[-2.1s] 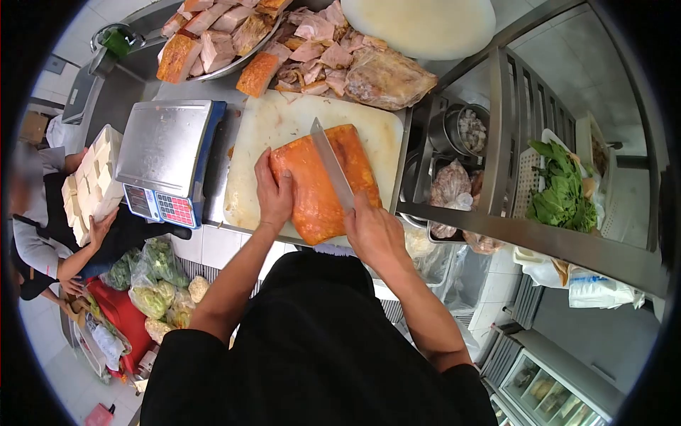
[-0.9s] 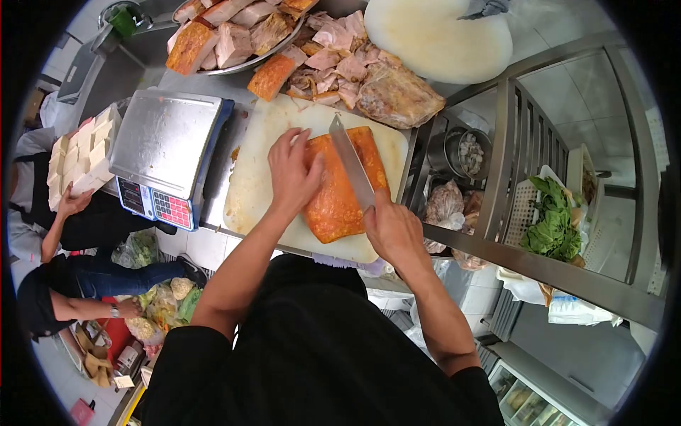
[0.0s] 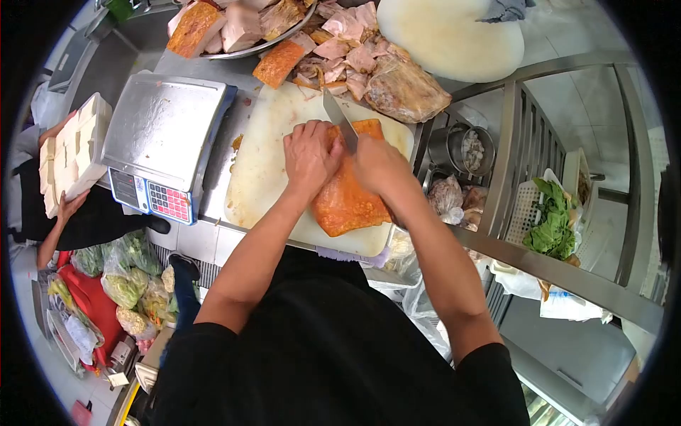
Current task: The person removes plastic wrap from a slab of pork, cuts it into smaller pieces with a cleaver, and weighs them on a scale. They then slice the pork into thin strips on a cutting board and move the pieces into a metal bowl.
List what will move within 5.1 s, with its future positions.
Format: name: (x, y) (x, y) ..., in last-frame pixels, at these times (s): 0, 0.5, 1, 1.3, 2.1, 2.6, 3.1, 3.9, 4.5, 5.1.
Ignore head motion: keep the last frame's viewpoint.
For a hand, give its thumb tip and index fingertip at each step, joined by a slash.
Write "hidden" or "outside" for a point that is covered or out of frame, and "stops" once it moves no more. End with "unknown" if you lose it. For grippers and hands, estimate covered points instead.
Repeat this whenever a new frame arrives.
steel cleaver: (343, 125) (355, 145) (358, 164) (364, 178) (369, 203) (365, 195) (368, 210) (366, 209) (377, 203) (360, 176)
left hand: (336, 142)/(329, 128) (336, 142)/(329, 127) (337, 141)/(330, 127) (338, 141)/(329, 128) (417, 166)/(414, 149) (415, 189)/(419, 167) (408, 176)/(409, 154) (403, 182)/(413, 158) (367, 67)/(372, 65) (407, 121)/(417, 103)
right hand: (362, 152)/(368, 151) (370, 176)/(380, 181) (372, 189)/(380, 193) (377, 202)/(384, 204) (377, 222)/(388, 224) (363, 225)/(374, 218) (370, 241)/(382, 238) (363, 237)/(372, 236) (385, 245)/(395, 242) (361, 198)/(368, 200)

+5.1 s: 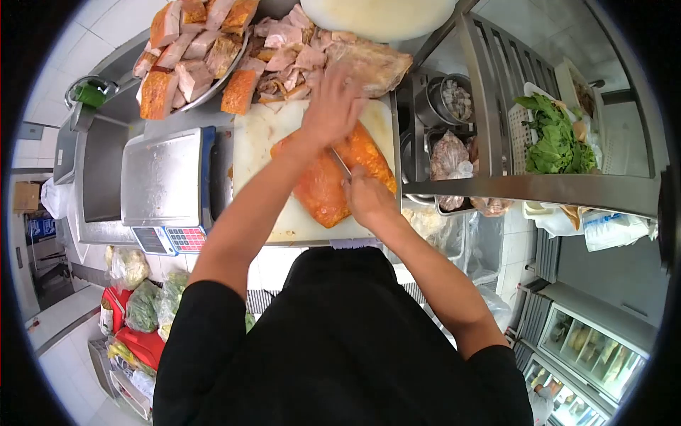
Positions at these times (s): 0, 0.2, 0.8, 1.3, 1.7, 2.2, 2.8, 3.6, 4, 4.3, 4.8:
steel cleaver: (340, 162) (337, 160) (343, 175) (360, 161) (341, 129) (389, 148) (422, 206) (412, 186) (413, 174) (386, 197) (338, 210)
orange-skinned pork slab: (335, 170) (335, 170) (335, 170) (335, 170) (335, 170) (299, 183) (300, 174) (302, 206) (318, 197) (324, 186) (327, 184)
long half slab of pork: hidden hidden (356, 153) (365, 134) (369, 107) (373, 121) (375, 109) stops
left hand: (360, 95)/(362, 74) (357, 102)/(357, 81) (286, 97)/(281, 82) (296, 141)/(296, 135) (325, 167)/(326, 161) (338, 171)/(324, 160) (392, 128)/(405, 96) (275, 206)/(254, 176) (303, 222)/(272, 194) (310, 220)/(276, 186) (311, 222)/(279, 188)
right hand: (346, 181)/(357, 181) (347, 181)/(355, 181) (360, 216)/(373, 213) (392, 191)/(402, 182) (375, 138)/(380, 128) (410, 187)/(420, 185) (425, 243)/(428, 250) (424, 225)/(426, 226) (426, 216)/(431, 209) (407, 238)/(412, 227) (370, 246)/(377, 240)

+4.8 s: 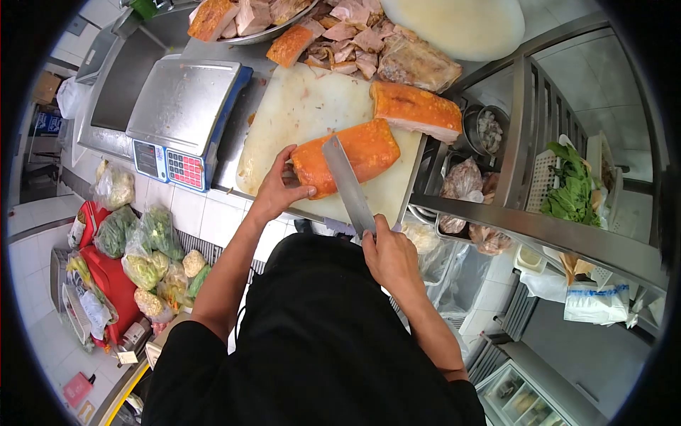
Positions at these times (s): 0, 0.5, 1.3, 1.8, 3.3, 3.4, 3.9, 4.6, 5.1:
steel cleaver: (349, 186) (343, 179) (327, 161) (319, 151) (327, 172) (319, 178) (313, 185) (296, 162) (294, 161)
orange-skinned pork slab: (346, 159) (348, 158) (347, 157) (347, 156) (360, 155) stops
left hand: (316, 191)/(295, 147) (319, 169)/(303, 141) (318, 168)/(302, 141) (320, 170)/(303, 143) (282, 185)/(273, 164) (282, 183)/(275, 161) (290, 182)/(287, 163) stops
right hand: (368, 232)/(376, 230) (364, 228)/(374, 226) (353, 200)/(361, 200) (338, 187)/(344, 187) (345, 211)/(355, 210) (340, 218)/(351, 217) (336, 224)/(347, 221) (321, 195)/(329, 193) (324, 196)/(326, 191)

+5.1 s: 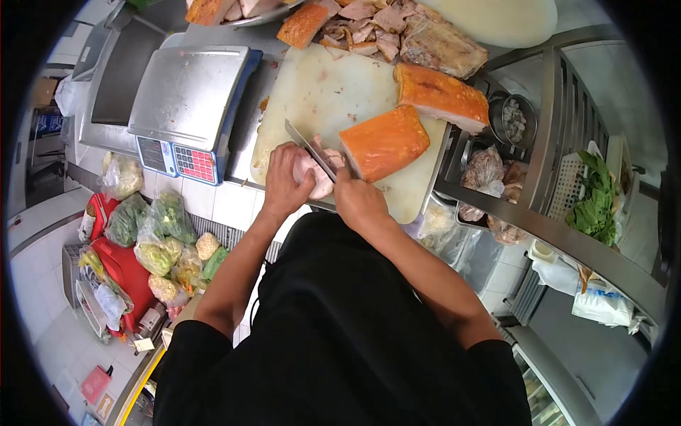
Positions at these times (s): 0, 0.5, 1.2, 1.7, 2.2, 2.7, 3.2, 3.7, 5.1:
steel cleaver: (313, 152) (390, 151) (437, 172) (439, 176) (427, 179) (347, 174) (310, 164) (294, 146) (443, 186)
rounded pork chunk with skin: (311, 176) (305, 177) (192, 101) (192, 101) (216, 99) (284, 161) (288, 163) (288, 163) (204, 97)
pink pork trimmings: (332, 158) (332, 158) (339, 164) (326, 87) (336, 36) stops
left hand: (310, 172)/(303, 151) (309, 197)/(303, 163) (349, 179)/(338, 130) (317, 81)/(285, 64) (218, 87)/(215, 73) (275, 149)/(271, 134) (283, 147)/(280, 134) (283, 147)/(280, 134) (216, 87)/(202, 64)
right hand: (347, 189)/(348, 184) (397, 193)/(405, 187) (433, 213)/(434, 207) (436, 215)/(438, 208) (429, 220)/(431, 211) (371, 220)/(377, 211) (337, 213)/(340, 206) (318, 189)/(320, 179) (436, 227)/(437, 222)

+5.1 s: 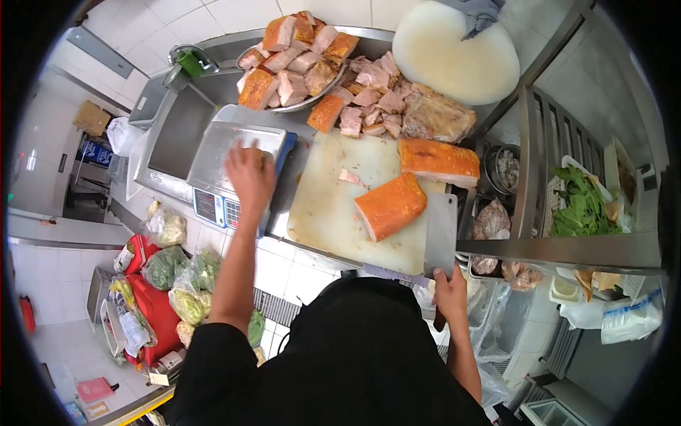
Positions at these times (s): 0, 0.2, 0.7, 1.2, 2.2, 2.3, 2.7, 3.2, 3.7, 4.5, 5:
steel cleaver: (441, 234) (446, 234) (440, 234) (440, 236) (454, 262) (451, 258) (431, 229) (384, 226) (377, 230) stops
orange-skinned pork slab: (390, 207) (390, 207) (390, 207) (390, 207) (390, 207) (390, 207) (389, 205) (371, 213) stops
rounded pork chunk with skin: (253, 165) (249, 169) (249, 169) (248, 164) (358, 97) (366, 111) stops
small pink pork scrap: (349, 177) (349, 177) (346, 159) (345, 154) stops
left hand: (263, 159)/(253, 140) (346, 206)/(339, 191) (351, 182)/(347, 163) (257, 176)/(231, 158) (369, 113)/(362, 92) (391, 153)/(385, 124) (381, 239)/(372, 193) (354, 233)/(338, 199) stops
right hand: (437, 269)/(439, 267) (441, 269)/(442, 264) (439, 268)/(442, 261) (440, 271)/(441, 266) (448, 296)/(450, 300) (446, 290)/(451, 291) (435, 264)/(440, 259) (401, 264)/(408, 262) (395, 269)/(400, 267) stops

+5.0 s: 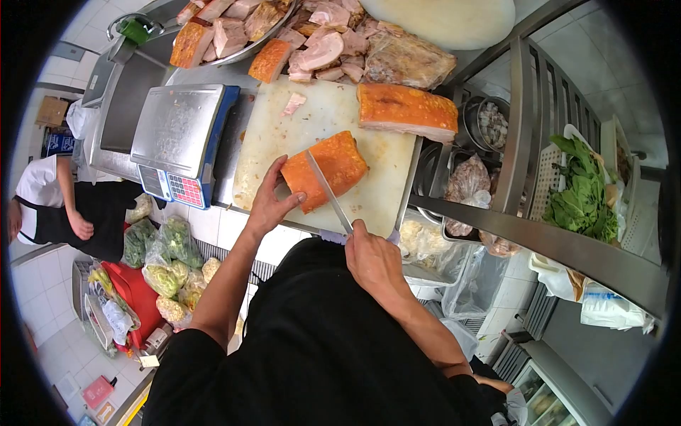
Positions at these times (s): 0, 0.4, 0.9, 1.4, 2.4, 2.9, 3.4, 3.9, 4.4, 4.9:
steel cleaver: (330, 193) (330, 189) (298, 154) (296, 155) (312, 167) (319, 172) (336, 207) (344, 197) (341, 190) (312, 191)
orange-skinned pork slab: (325, 171) (322, 170) (311, 166) (308, 168) (303, 162) (306, 168) (315, 170) stops
thick pork slice with skin: hidden hidden hidden hidden hidden (307, 181) (299, 184) (297, 181) (294, 182) (285, 189)
left hand: (306, 197)/(285, 158) (306, 174)/(290, 155) (303, 170)/(288, 153) (303, 171)/(288, 155) (306, 171)/(292, 155) (305, 170)/(292, 154) (292, 180)/(286, 160) (284, 194)/(277, 170) (303, 207)/(297, 178) (289, 190)/(283, 170)
right hand: (351, 239)/(360, 239) (351, 234)/(361, 230) (323, 185)/(330, 184) (319, 183)/(327, 177) (336, 207)/(340, 200) (338, 207)/(345, 201) (362, 248)/(367, 242) (372, 229)/(377, 226) (362, 221)/(371, 218) (338, 229)/(345, 221)

